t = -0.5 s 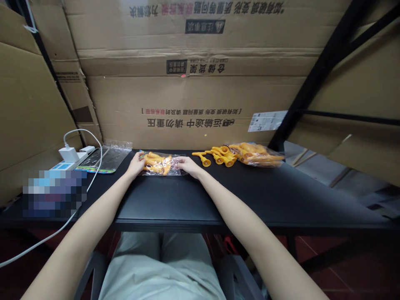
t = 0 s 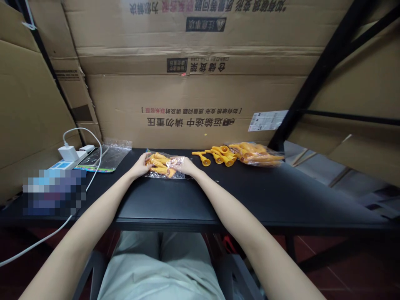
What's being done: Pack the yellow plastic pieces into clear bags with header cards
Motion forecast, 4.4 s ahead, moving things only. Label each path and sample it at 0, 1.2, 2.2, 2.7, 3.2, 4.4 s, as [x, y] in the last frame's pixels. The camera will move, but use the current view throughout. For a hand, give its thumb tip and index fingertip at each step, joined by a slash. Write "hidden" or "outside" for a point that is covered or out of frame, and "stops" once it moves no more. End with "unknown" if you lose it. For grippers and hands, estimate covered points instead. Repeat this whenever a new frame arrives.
clear bag of yellow pieces with header card: [162, 166] hidden [155, 163] [157, 164] [157, 163] [161, 165]
yellow plastic piece: [202, 157] [194, 159] [183, 173] [181, 165] [174, 166] [165, 168]
right hand: [169, 167]/[169, 160] [197, 159]/[191, 156] [183, 172]/[184, 173] [181, 166]/[183, 166] [172, 166]/[175, 166] [170, 164]/[174, 164]

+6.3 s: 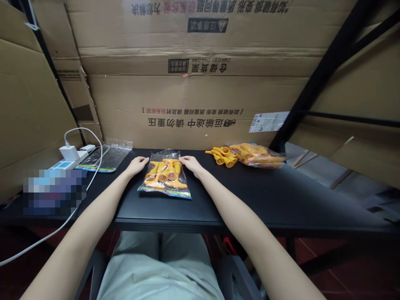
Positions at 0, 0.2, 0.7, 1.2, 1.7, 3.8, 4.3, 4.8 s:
clear bag of yellow pieces with header card: [165, 175] [165, 175] [157, 181] [158, 181] [158, 183] hidden hidden [258, 148]

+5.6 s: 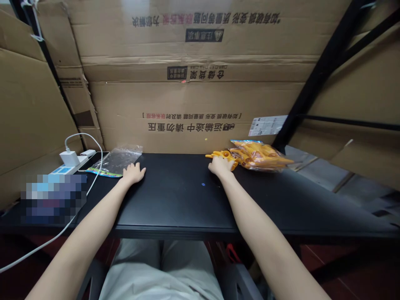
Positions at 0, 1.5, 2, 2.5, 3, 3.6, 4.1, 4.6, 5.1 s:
clear bag with header card: [118, 162] [154, 161] [151, 164] [143, 164] [140, 166] [147, 165] [161, 168] [172, 169] [173, 172]
yellow plastic piece: [214, 156] hidden [181, 170] [173, 172] [170, 169] [165, 174] [161, 173] [161, 172] [161, 175]
left hand: [145, 168]/[139, 165] [143, 169]/[148, 165] [140, 167]/[141, 168] [156, 168]/[153, 171] [158, 171]/[156, 175] [162, 169]/[160, 175] unknown

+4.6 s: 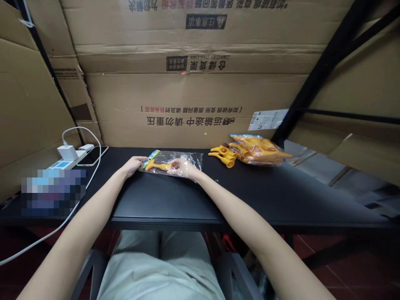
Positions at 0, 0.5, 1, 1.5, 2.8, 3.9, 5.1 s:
clear bag with header card: [171, 163] [172, 166] [153, 162] [152, 163] [152, 164] [166, 166] [162, 167]
yellow plastic piece: [160, 166] [160, 169] [146, 168] [146, 168] [146, 168] [160, 171] [153, 174]
yellow plastic piece: [222, 158] [222, 158] [219, 155] [201, 158] [170, 161] [164, 161] [161, 162]
left hand: [145, 167]/[151, 160] [150, 163]/[157, 155] [137, 165]/[144, 156] [142, 160]/[146, 155] [143, 160]/[146, 154] [152, 156]/[155, 159] [156, 162]/[158, 160]
right hand: [168, 173]/[168, 167] [167, 174]/[163, 168] [216, 155]/[214, 154] [203, 163]/[204, 162] [173, 164]/[173, 161] [169, 167]/[170, 160] [161, 177]/[158, 176]

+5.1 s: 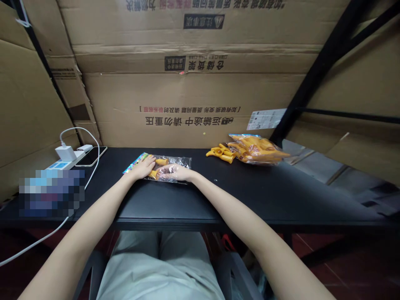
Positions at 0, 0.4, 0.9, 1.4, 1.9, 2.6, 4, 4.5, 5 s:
clear bag with header card: [161, 167] [159, 168] [145, 162] [143, 162] [145, 163] [146, 164] [155, 165] stops
yellow plastic piece: [152, 174] [151, 174] [140, 169] [140, 169] [140, 169] [140, 169] [152, 172] stops
yellow plastic piece: [160, 162] [159, 162] [145, 157] [145, 157] [145, 157] [145, 157] [154, 161] stops
yellow plastic piece: [224, 157] [224, 157] [224, 157] [220, 154] [199, 159] [183, 156] [164, 158] stops
left hand: [154, 162]/[157, 160] [155, 163]/[157, 159] [141, 159]/[143, 155] [139, 160]/[140, 156] [141, 159]/[142, 155] [142, 160]/[143, 155] [145, 159]/[144, 152] [146, 161]/[147, 154] [146, 162]/[151, 154]
right hand: [160, 178]/[157, 176] [170, 169]/[162, 167] [199, 152]/[193, 149] [219, 157]/[223, 151] [201, 153]/[201, 157] [189, 159]/[188, 158] [173, 163]/[172, 163] [171, 168]/[168, 164] [170, 169]/[172, 172]

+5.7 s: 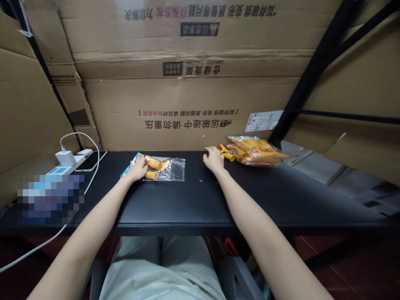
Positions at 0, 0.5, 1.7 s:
yellow plastic piece: [215, 153] [213, 153] [180, 168]
right hand: [205, 155]/[204, 149] [206, 158]/[209, 154] [181, 168]/[175, 166]

